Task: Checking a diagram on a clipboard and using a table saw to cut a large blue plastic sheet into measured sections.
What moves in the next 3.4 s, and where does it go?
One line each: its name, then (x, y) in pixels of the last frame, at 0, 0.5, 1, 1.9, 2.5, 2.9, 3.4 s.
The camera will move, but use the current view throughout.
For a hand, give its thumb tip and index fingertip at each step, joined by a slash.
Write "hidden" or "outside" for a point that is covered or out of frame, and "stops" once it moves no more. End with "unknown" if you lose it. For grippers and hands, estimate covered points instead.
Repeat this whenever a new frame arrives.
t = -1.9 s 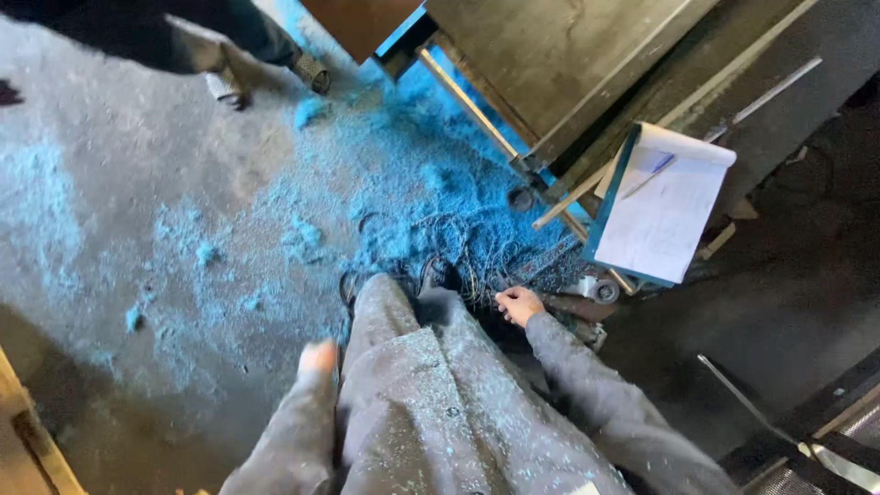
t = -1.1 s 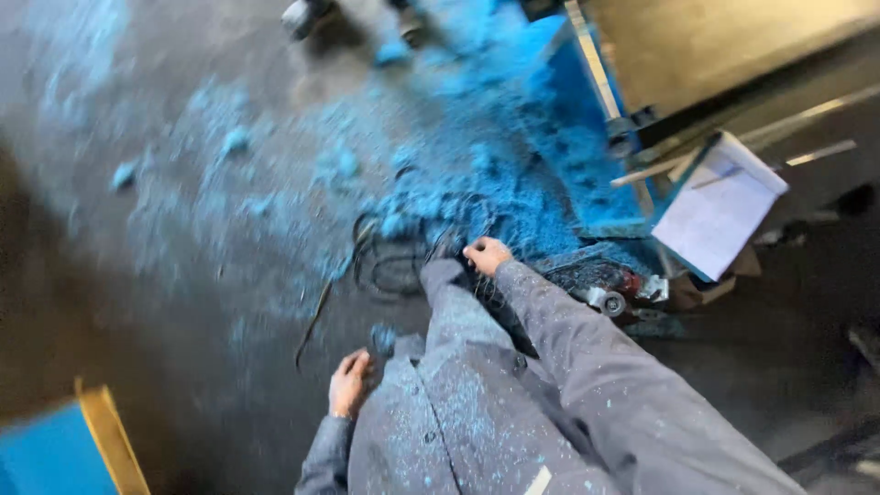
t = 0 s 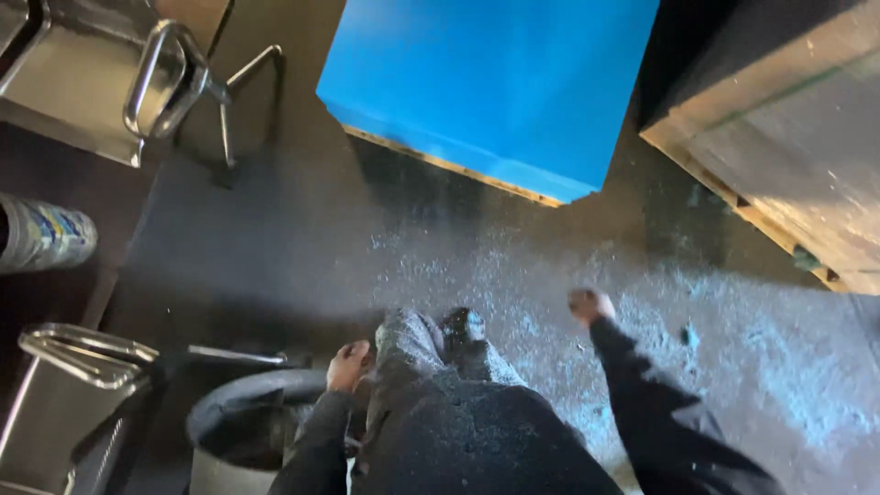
large blue plastic sheet: (495, 69) (495, 69) (495, 69) (265, 480) outside outside (395, 494)
left hand: (368, 343)/(366, 345) (348, 340)/(355, 338) (352, 326)/(354, 329) (368, 350)/(386, 356) (351, 372)/(358, 370) (350, 347)/(355, 344) (376, 378)/(377, 362)
right hand: (571, 307)/(569, 303) (460, 225)/(466, 230) (417, 218)/(425, 219) (328, 271)/(334, 259) (291, 356)/(300, 344) (286, 354)/(295, 343) (237, 297)/(238, 295)

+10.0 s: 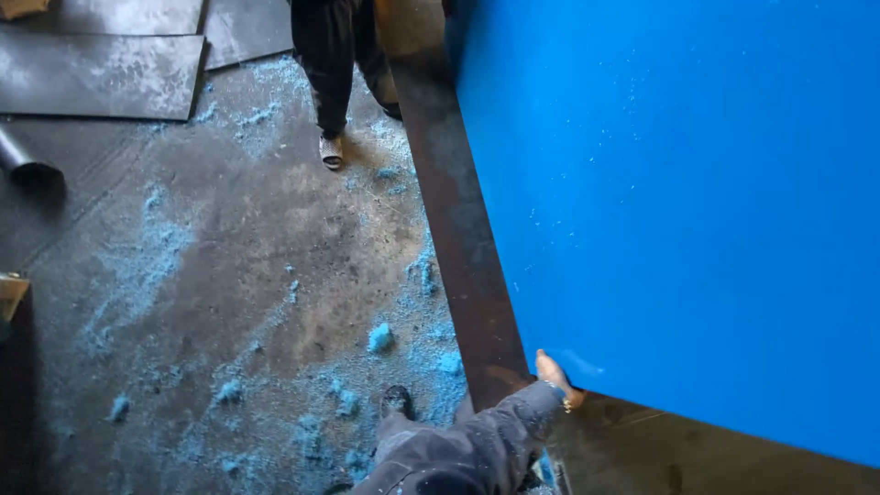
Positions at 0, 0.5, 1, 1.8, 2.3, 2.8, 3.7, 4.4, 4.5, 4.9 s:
large blue plastic sheet: (681, 193) (665, 195) (571, 218) (467, 230) (408, 219) (501, 134) (615, 165) stops
left hand: (548, 342)/(587, 356) (506, 343)/(548, 347) (344, 391)/(377, 386) (261, 440)/(286, 462) (319, 480)/outside (409, 343)/(432, 357) (708, 363)/(693, 354) (859, 457)/(878, 443) stops

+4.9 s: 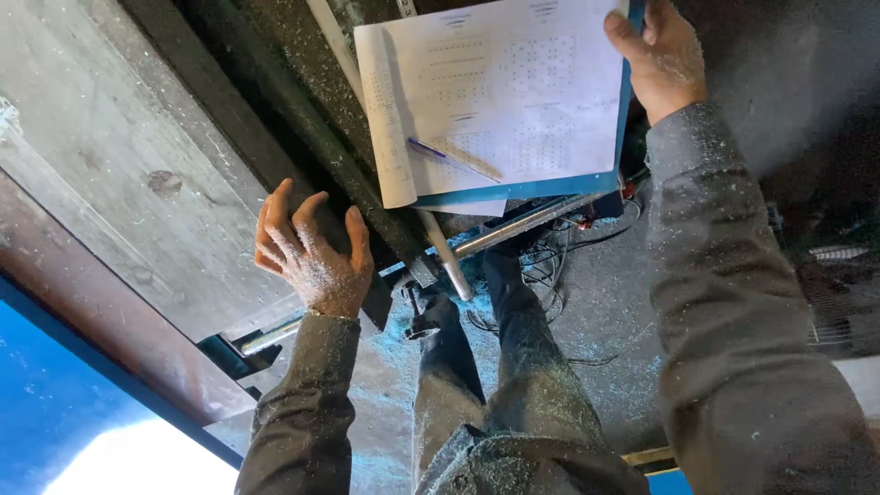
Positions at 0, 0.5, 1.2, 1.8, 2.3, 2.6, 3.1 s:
blue clipboard with diagram papers: (495, 102) (463, 95) stops
left hand: (351, 214)/(320, 196) (346, 215)/(321, 199) (347, 215)/(323, 199) (345, 215)/(321, 200) (349, 195)/(325, 183) (330, 163)/(305, 153) (357, 391)/(342, 388)
right hand: (616, 41)/(627, 26) (643, 128)/(655, 128) (471, 217)/(483, 204) (474, 210)/(486, 199) (473, 215)/(483, 204) (473, 241)/(482, 229) (459, 305)/(465, 296)

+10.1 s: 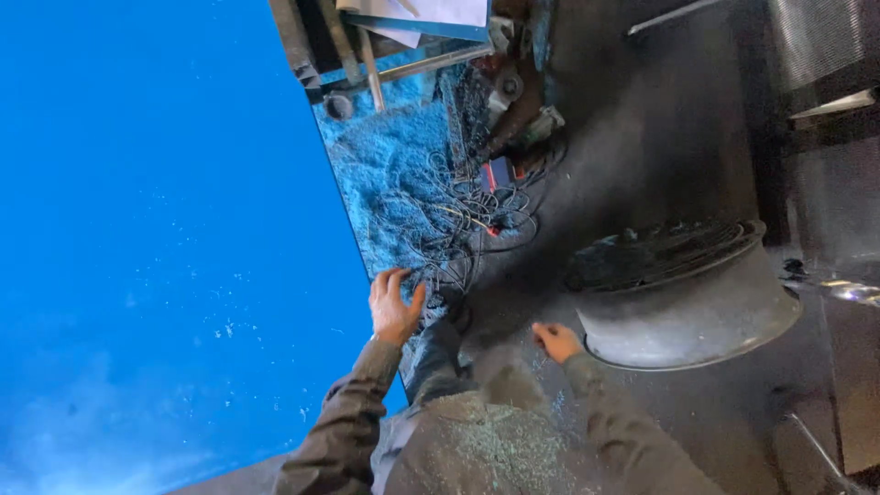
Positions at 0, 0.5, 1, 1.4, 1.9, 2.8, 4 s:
blue clipboard with diagram papers: (419, 12) (419, 12) (419, 12) (455, 0) outside outside hidden
left hand: (423, 286)/(409, 271) (493, 125)/(479, 116) (507, 48)/(489, 11) (510, 47)/(491, 9) (499, 50)/(485, 18) (489, 57)/(463, 29) (506, 35)/(482, 17)
right hand: (537, 326)/(539, 333) (545, 206)/(542, 214) (524, 112)/(525, 121) (510, 45)/(500, 52) (503, 40)/(489, 58) (479, 62)/(464, 70) (576, 136)/(570, 151)

